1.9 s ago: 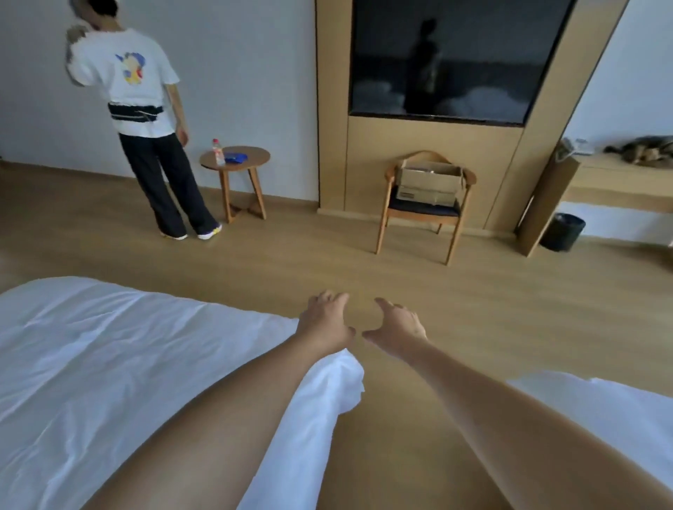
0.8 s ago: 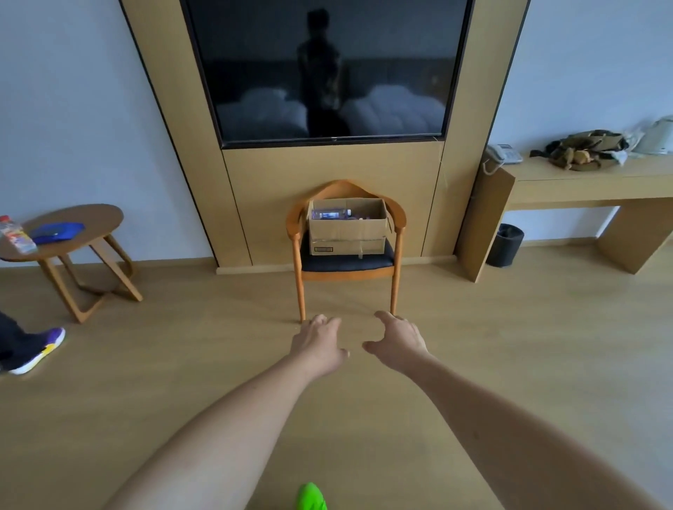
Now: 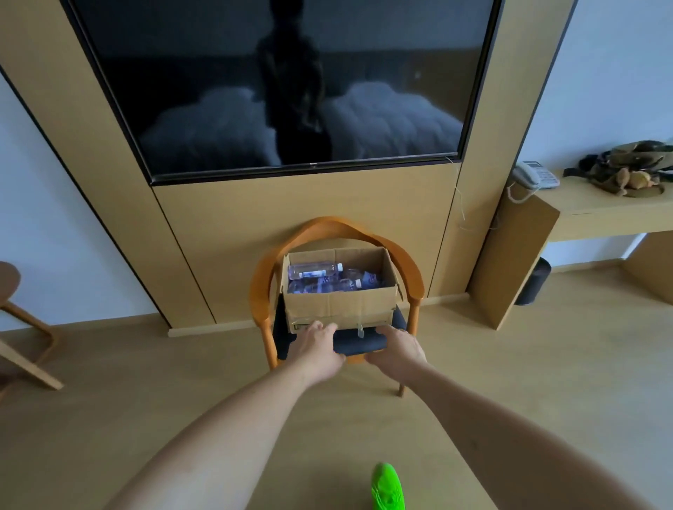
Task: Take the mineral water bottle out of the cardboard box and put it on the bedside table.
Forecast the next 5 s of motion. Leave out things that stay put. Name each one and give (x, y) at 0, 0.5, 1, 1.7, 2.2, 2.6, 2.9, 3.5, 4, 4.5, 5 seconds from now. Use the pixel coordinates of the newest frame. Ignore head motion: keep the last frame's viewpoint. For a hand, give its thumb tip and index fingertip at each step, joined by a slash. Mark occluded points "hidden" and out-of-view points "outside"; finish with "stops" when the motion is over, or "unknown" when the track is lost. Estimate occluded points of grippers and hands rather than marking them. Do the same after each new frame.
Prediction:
tall clear water bottle with white cap: (314, 271) (314, 271) (314, 271) (316, 273) (326, 271) (351, 252) (408, 233) (585, 314) outside hidden hidden
tall clear water bottle with white cap: (339, 286) (339, 286) (339, 286) (331, 294) (331, 286) (358, 252) (414, 243) (535, 350) outside hidden hidden
left hand: (345, 351)/(336, 325) (341, 270)/(334, 258) (324, 265)/(320, 257) (305, 284)/(313, 268) (323, 278)/(319, 269) (354, 259)/(346, 251) (417, 232)/(413, 234) (619, 327)/(613, 329) outside unknown
right hand: (364, 355)/(373, 333) (356, 276)/(359, 268) (340, 271)/(344, 271) (343, 299)/(342, 290) (335, 291)/(344, 289) (354, 251)/(373, 245) (429, 222)/(432, 232) (608, 323)/(590, 332) outside unknown

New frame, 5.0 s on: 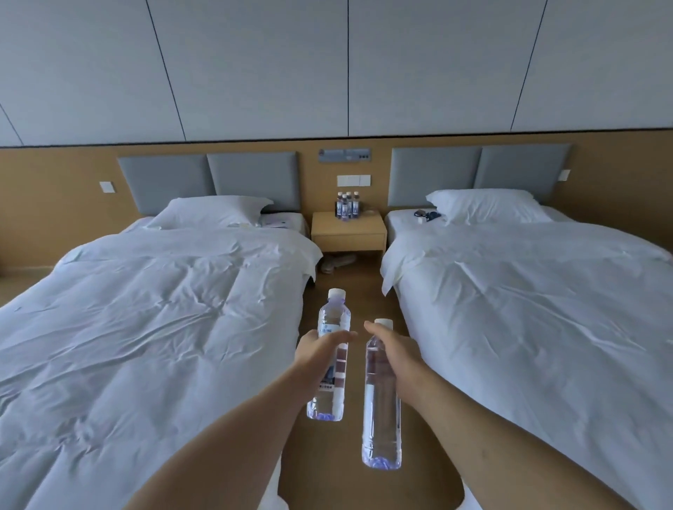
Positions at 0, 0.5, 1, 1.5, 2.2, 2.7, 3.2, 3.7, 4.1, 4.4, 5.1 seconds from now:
tall clear water bottle with white cap: (330, 358) (349, 270) (360, 229) (351, 202) (350, 193) (346, 197) (342, 203) (344, 215) stops
tall clear water bottle with white cap: (382, 396) (382, 299) (385, 249) (373, 220) (368, 211) (360, 210) (358, 215) (356, 221) stops
left hand: (354, 333)/(338, 336) (366, 250)/(354, 256) (373, 209)/(363, 218) (361, 186)/(354, 194) (356, 172)/(350, 184) (351, 186)/(345, 186) (343, 196)/(341, 192) (346, 204)/(345, 203) (349, 205)/(347, 205) (351, 205)/(348, 204) (345, 208)/(341, 207)
right hand: (362, 324)/(363, 344) (369, 245)/(370, 260) (376, 202)/(378, 215) (363, 180)/(367, 191) (362, 174)/(363, 184) (353, 178)/(355, 182) (352, 190)/(355, 190) (351, 197)/(354, 196) (349, 197)/(351, 196) (349, 192)/(356, 193) (347, 200)/(347, 200)

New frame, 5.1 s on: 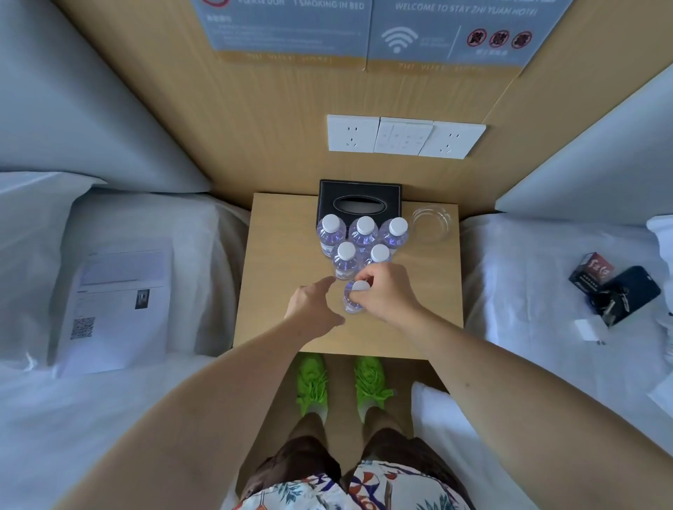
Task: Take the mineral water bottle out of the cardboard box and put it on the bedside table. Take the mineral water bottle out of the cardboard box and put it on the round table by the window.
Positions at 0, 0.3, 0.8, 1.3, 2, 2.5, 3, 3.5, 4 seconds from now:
left hand: (343, 319)/(332, 275) (321, 314)/(318, 280) (321, 318)/(318, 285) (325, 284)/(318, 254) (419, 167)/(425, 119) (668, 374)/outside unknown
right hand: (353, 298)/(357, 292) (352, 290)/(355, 283) (353, 284)/(358, 276) (370, 260)/(371, 251) (457, 193)/(462, 159) (662, 461)/outside outside unknown

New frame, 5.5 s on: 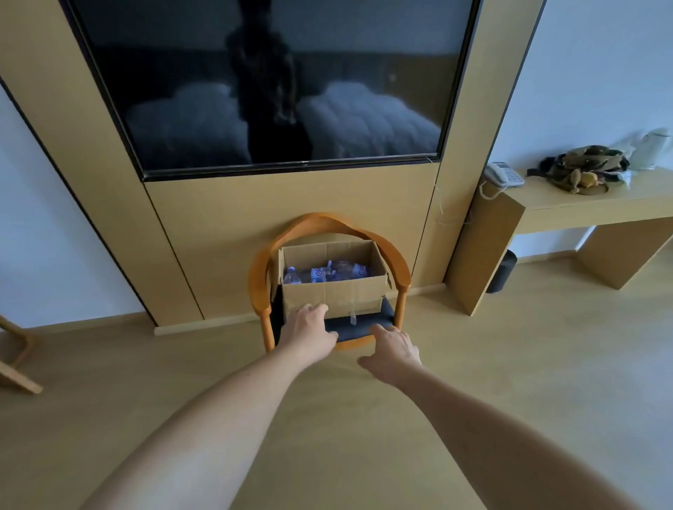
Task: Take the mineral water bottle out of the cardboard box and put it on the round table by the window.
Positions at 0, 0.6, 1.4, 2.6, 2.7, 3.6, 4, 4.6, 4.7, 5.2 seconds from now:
Ganten water bottle with blue cap and label: (291, 278) (291, 278) (291, 278) (294, 279) (297, 277) (363, 207) (454, 213) outside outside outside
Ganten water bottle with blue cap and label: hidden hidden (342, 269) (350, 281) (350, 281) (383, 218) (478, 234) outside outside outside
left hand: (335, 330)/(325, 306) (335, 262)/(326, 251) (323, 280)/(317, 277) (309, 285)/(288, 282) (310, 283)/(290, 279) (367, 207)/(370, 208) (476, 214)/(470, 217) outside outside outside
right hand: (361, 359)/(368, 332) (348, 264)/(350, 254) (341, 273)/(347, 270) (341, 288)/(351, 276) (341, 287)/(352, 275) (382, 200)/(382, 209) (476, 215)/(475, 227) outside outside outside

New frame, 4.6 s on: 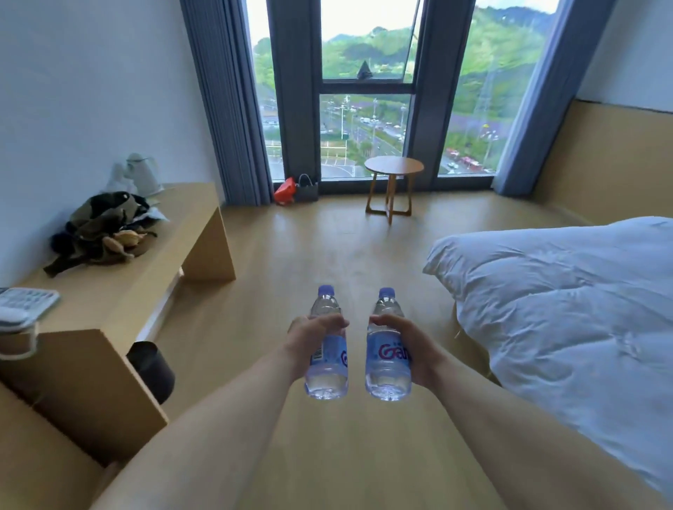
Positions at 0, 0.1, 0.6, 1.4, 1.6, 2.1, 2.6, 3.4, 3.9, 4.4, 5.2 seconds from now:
Ganten water bottle with blue cap and label: (327, 346) (341, 328) (366, 250) (373, 182) (375, 172) (382, 158) (392, 148) (395, 144) (392, 141) (389, 145) (381, 151)
Ganten water bottle with blue cap and label: (388, 347) (399, 332) (399, 254) (394, 183) (395, 173) (396, 157) (405, 147) (408, 139) (404, 139) (400, 144) (391, 150)
left hand: (347, 328)/(344, 328) (360, 311)/(356, 309) (380, 240)/(377, 239) (383, 172)/(379, 175) (385, 158)/(380, 167) (390, 144)/(386, 153) (399, 135)/(396, 144) (399, 134)/(398, 139) (394, 131)/(391, 136) (392, 138)/(387, 140) (381, 143)/(377, 148)
right hand: (368, 326)/(364, 332) (381, 311)/(375, 317) (386, 237)/(389, 245) (394, 164)/(390, 174) (394, 155)/(390, 167) (393, 143)/(391, 152) (404, 136)/(404, 141) (405, 131)/(406, 135) (401, 133)/(402, 135) (397, 140)/(400, 141) (388, 145)/(390, 146)

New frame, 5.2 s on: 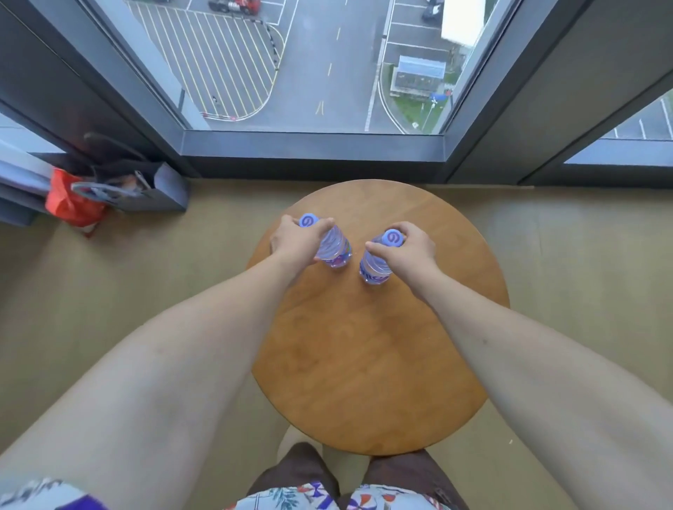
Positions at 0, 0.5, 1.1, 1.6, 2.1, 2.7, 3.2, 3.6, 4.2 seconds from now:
Ganten water bottle with blue cap and label: (328, 244) (338, 238) (338, 237) (342, 231) (341, 229) (328, 234) (325, 248) stops
Ganten water bottle with blue cap and label: (380, 259) (374, 243) (373, 239) (376, 235) (372, 232) (363, 237) (365, 254) stops
left hand: (331, 217)/(308, 227) (365, 215)/(337, 215) (356, 209)/(343, 207) (358, 206)/(345, 202) (355, 206)/(343, 204) (346, 211)/(332, 203) (344, 183)/(314, 152) (286, 274)/(229, 214) outside
right hand: (367, 244)/(385, 236) (371, 216)/(390, 218) (367, 223)/(385, 211) (371, 224)/(382, 207) (368, 223)/(380, 207) (356, 233)/(371, 205) (381, 221)/(407, 169) (328, 299)/(335, 211) outside

